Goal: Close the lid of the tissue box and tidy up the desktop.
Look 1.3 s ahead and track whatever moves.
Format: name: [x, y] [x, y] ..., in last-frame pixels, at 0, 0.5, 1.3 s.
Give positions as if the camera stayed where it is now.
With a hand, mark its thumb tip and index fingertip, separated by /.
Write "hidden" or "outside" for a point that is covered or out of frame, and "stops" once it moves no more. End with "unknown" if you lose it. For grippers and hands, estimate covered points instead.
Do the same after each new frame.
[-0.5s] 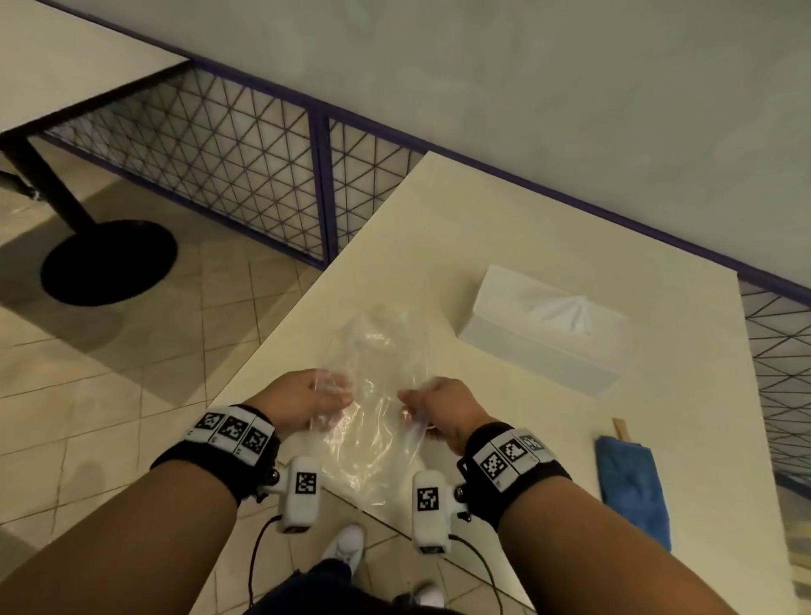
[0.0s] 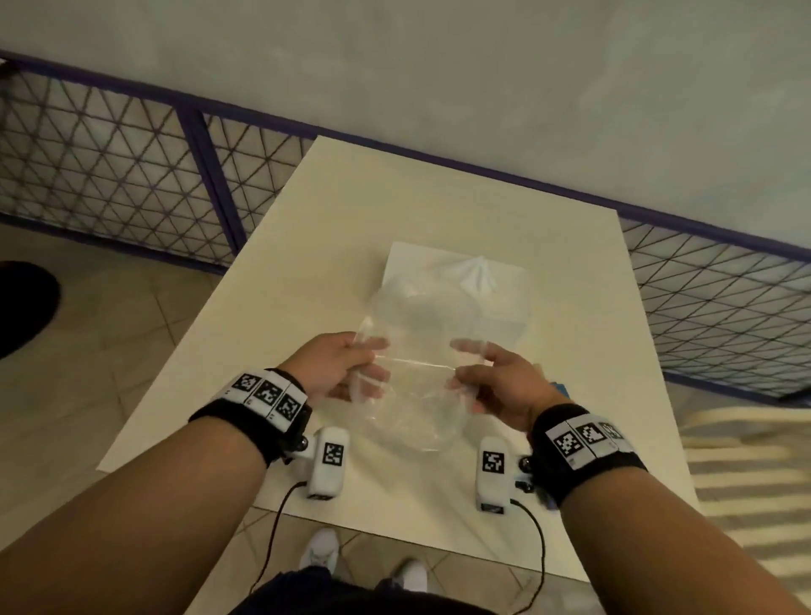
clear plastic wrapper: [418, 363] [472, 375] [464, 375]
left hand: [372, 351]/[384, 345] [416, 353]/[429, 352] [428, 376]/[430, 346]
right hand: [456, 373]/[450, 347] [535, 382]/[513, 373] [498, 383]/[502, 370]

